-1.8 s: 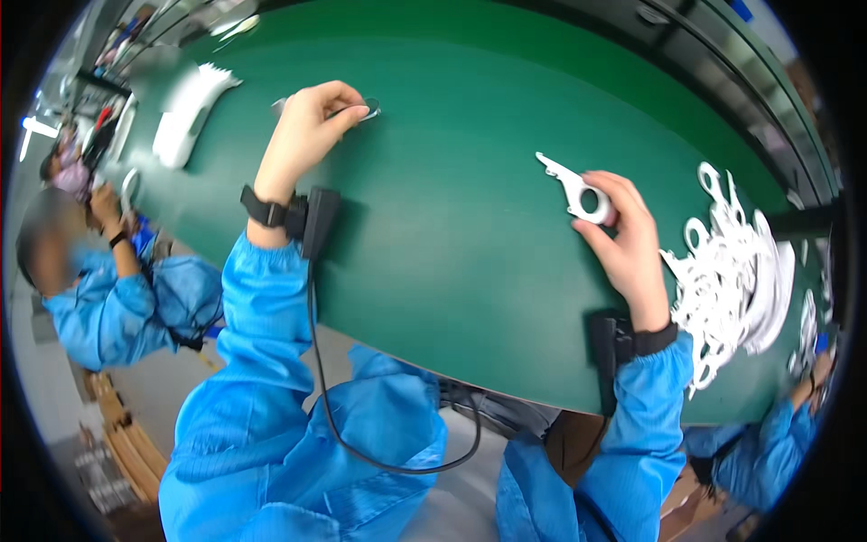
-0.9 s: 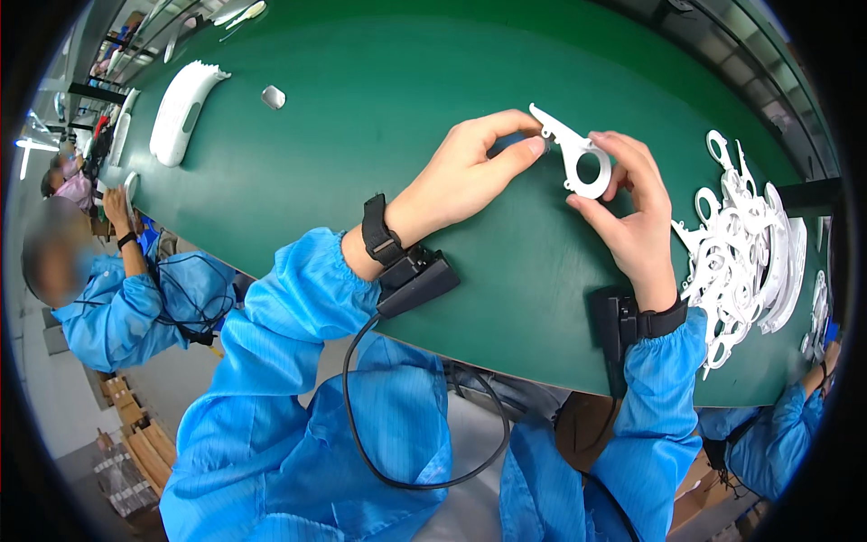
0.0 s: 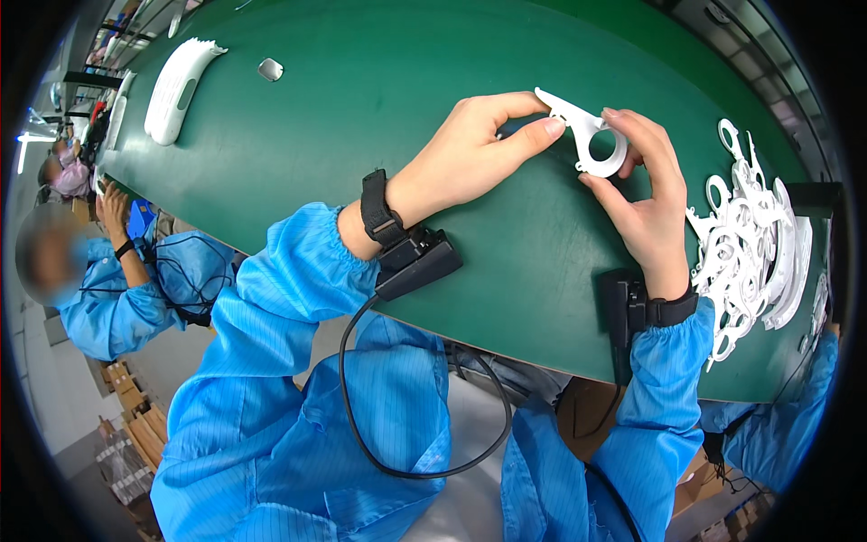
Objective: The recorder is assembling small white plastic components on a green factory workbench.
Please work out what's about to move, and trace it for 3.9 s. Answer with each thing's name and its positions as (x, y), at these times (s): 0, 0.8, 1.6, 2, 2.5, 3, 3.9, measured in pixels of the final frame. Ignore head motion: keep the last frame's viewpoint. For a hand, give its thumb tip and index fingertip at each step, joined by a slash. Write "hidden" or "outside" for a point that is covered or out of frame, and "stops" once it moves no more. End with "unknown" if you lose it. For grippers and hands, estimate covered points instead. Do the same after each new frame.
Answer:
white ring bracket with pointed arm: (584, 129) (588, 129) (601, 121) (638, 120) (615, 140) (616, 133) (615, 129)
small oblong plastic cover: (515, 127) (506, 136) (562, 148) (566, 133) (572, 147) (569, 126) (572, 129)
left hand: (554, 126)/(566, 113) (553, 150)/(559, 133) (554, 151)/(560, 118) (581, 145)/(545, 111) (592, 138)/(579, 150) (581, 116)/(594, 119) (583, 112)/(592, 109)
right hand: (591, 176)/(601, 115) (594, 170)/(620, 101) (608, 161)/(624, 111) (633, 162)/(649, 103) (612, 194)/(618, 127) (612, 181)/(624, 117) (607, 177)/(626, 116)

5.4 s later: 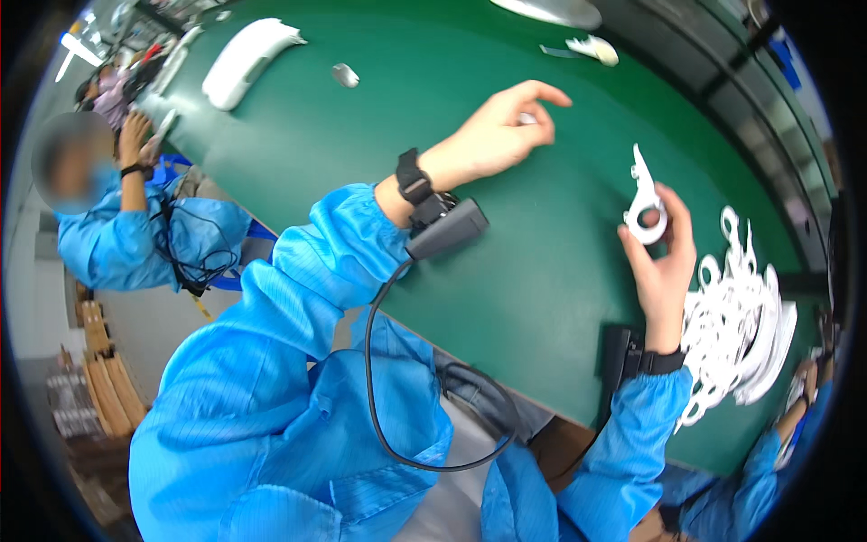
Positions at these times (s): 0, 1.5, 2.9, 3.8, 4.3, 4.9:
white ring bracket with pointed arm: (645, 198) (647, 174) (564, 198) (556, 200) (555, 195) (583, 144)
small oblong plastic cover: (527, 119) (333, 100) stops
curved white plastic housing: (547, 9) (554, 164) (531, 169) (516, 164) (533, 167) (593, 142)
left hand: (541, 134)/(566, 111) (525, 132)/(513, 123) (538, 187)/(557, 180) (524, 215)/(557, 188) (522, 210)/(563, 182) (568, 161)/(589, 105)
right hand: (626, 228)/(657, 186) (639, 204)/(661, 178) (564, 230)/(575, 212) (554, 270)/(568, 218) (551, 257)/(569, 213) (748, 272)/(756, 263)

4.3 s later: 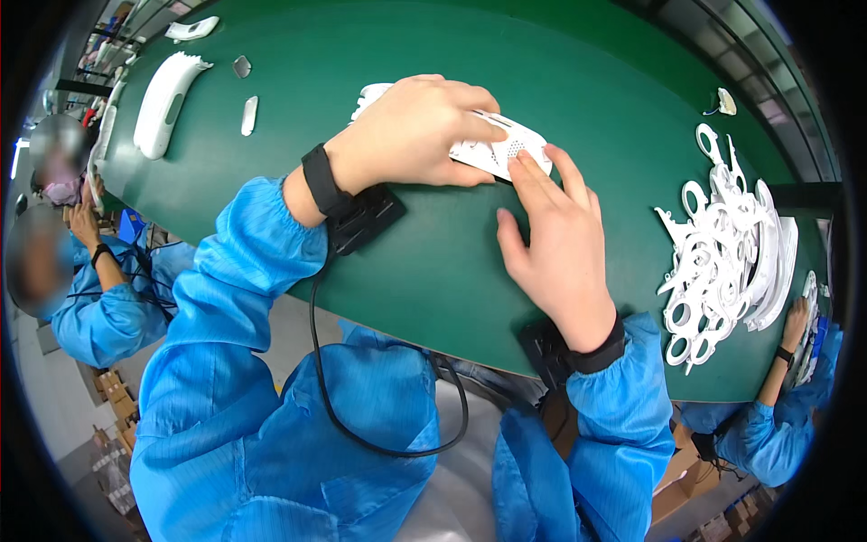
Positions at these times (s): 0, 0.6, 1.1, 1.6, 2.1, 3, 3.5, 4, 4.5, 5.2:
white ring bracket with pointed arm: (501, 149) (523, 84) hidden hidden hidden hidden hidden hidden hidden hidden
curved white plastic housing: (461, 129) (541, 87) (738, 96) (798, 175) stops
white ring bracket with pointed arm: hidden hidden hidden (657, 117) (504, 185) (523, 161) (524, 150) (533, 165) (537, 150) (536, 140)
left hand: (469, 173)/(506, 132) (510, 106)/(521, 40) outside (445, 72)/(456, 68) (489, 165)/(464, 154) (483, 125)/(442, 138) (480, 107)/(451, 134) (485, 147)/(455, 146) (497, 139)/(461, 160) (496, 122)/(465, 151)
right hand: (512, 217)/(521, 166) (740, 195)/(747, 182) (708, 192)/(704, 179) (650, 156)/(655, 130) (509, 199)/(505, 179) (568, 167)/(560, 151) (570, 169)/(574, 142) (578, 165)/(580, 137) (586, 165)/(591, 139) (546, 186)/(558, 160)

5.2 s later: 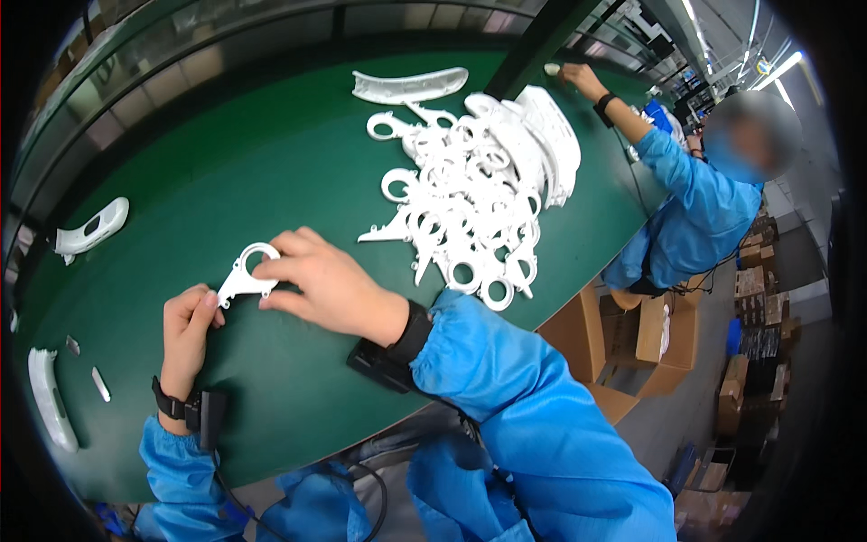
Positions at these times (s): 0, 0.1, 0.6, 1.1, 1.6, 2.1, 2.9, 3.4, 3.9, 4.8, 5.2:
white ring bracket with pointed arm: (241, 279) (236, 282) (253, 277) (248, 259) (253, 230) (252, 220) (291, 161) hidden hidden hidden hidden
curved white plastic housing: (93, 229) (93, 229) (93, 229) (93, 229) (127, 172) (143, 234) (170, 284) (158, 322) (144, 303) (152, 320) (152, 320)
white ring bracket with pointed arm: hidden hidden hidden hidden hidden hidden hidden hidden hidden (311, 215) (289, 229)
left hand: (210, 291)/(215, 324) (203, 293)/(210, 327) (222, 290)/(231, 314) (132, 219)/(126, 211) (144, 168)/(134, 157) (160, 211)/(158, 189) (184, 268)/(176, 253) (211, 276)/(201, 264) (192, 253)/(186, 240) (194, 260)/(187, 245) (193, 264)/(185, 247)
right hand: (268, 306)/(261, 280) (260, 310)/(256, 284) (277, 303)/(267, 274) (271, 284)/(269, 257) (267, 257)/(273, 234) (272, 247)/(270, 220) (304, 194)/(317, 177) unknown

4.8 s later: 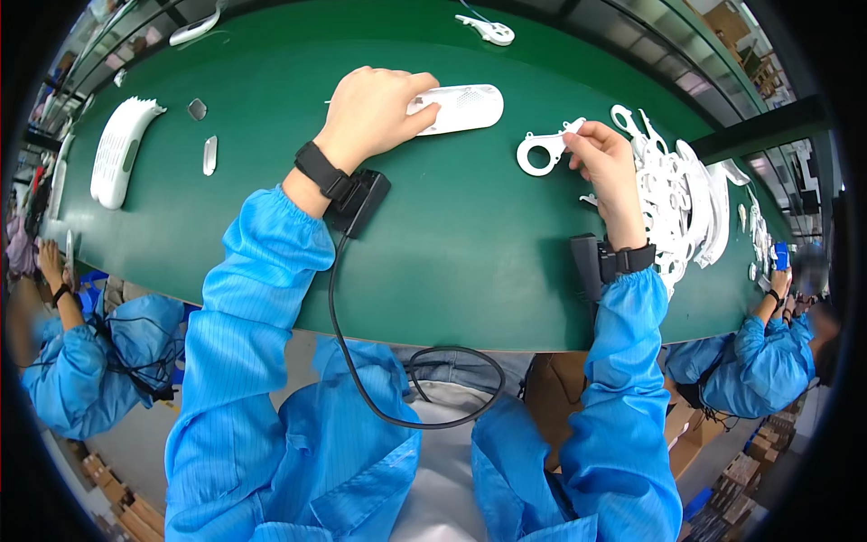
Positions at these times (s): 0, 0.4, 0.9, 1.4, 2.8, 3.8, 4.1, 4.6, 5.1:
curved white plastic housing: (425, 111) (426, 112) (429, 144) (446, 149) (437, 146) (454, 35) (487, 25) stops
white ring bracket with pointed arm: (553, 145) (533, 142) (553, 120) (486, 151) (476, 160) (462, 35) hidden hidden hidden
white ring bracket with pointed arm: (606, 202) (606, 202) (606, 202) (606, 202) (606, 202) (606, 202) (591, 205) (522, 168) (502, 164)
left hand: (432, 107)/(428, 91) (429, 109)/(426, 91) (431, 144)/(431, 114) (452, 150)/(466, 133) (450, 181)/(469, 148) (457, 59)/(470, 8) (506, 47)/outside (484, 176)/(494, 117) (478, 177)/(483, 157)
right hand: (564, 136)/(565, 133) (537, 144)/(550, 139) (564, 155)/(565, 148) (508, 184)/(510, 174) (478, 223)/(491, 174) (627, 141)/(625, 136) (599, 217)/(605, 183) (542, 174)/(541, 163) (524, 160)/(518, 128)

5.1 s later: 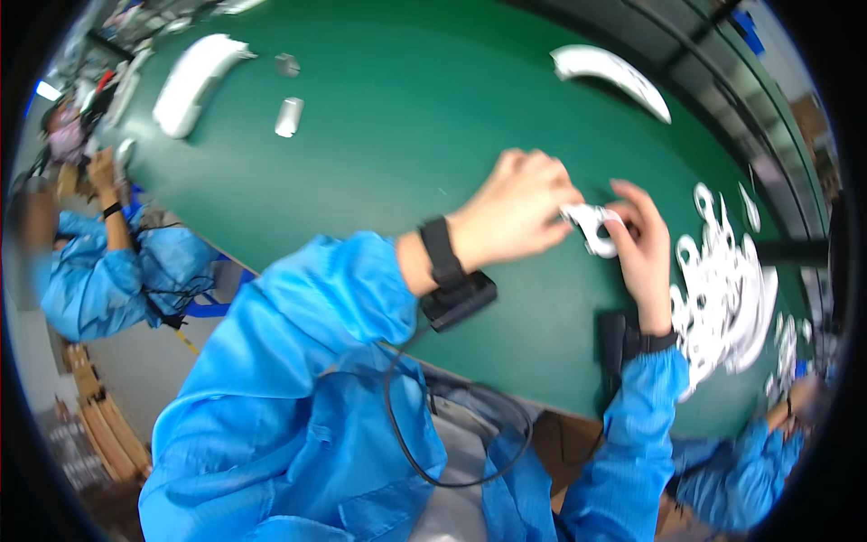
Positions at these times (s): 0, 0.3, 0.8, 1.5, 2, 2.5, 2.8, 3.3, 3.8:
white ring bracket with pointed arm: (588, 221) (595, 228) (590, 226) (590, 196) (589, 195) (578, 205) (571, 206) (579, 202) (589, 183)
curved white plastic housing: outside outside outside outside outside outside outside outside (507, 108)
left hand: (561, 225)/(572, 207) (573, 235)/(576, 216) (572, 235)/(568, 218) (578, 204)/(566, 216) (579, 211)/(572, 204) (488, 41)/(490, 10) outside (333, 1)/outside (481, 71)/(464, 70)
right hand: (608, 221)/(612, 187) (619, 227)/(618, 204) (612, 221)/(611, 201) (604, 238)/(615, 212) (608, 237)/(612, 219) (599, 240)/(601, 224) (591, 242)/(596, 224) (583, 236)/(594, 224) (599, 213)/(605, 205)

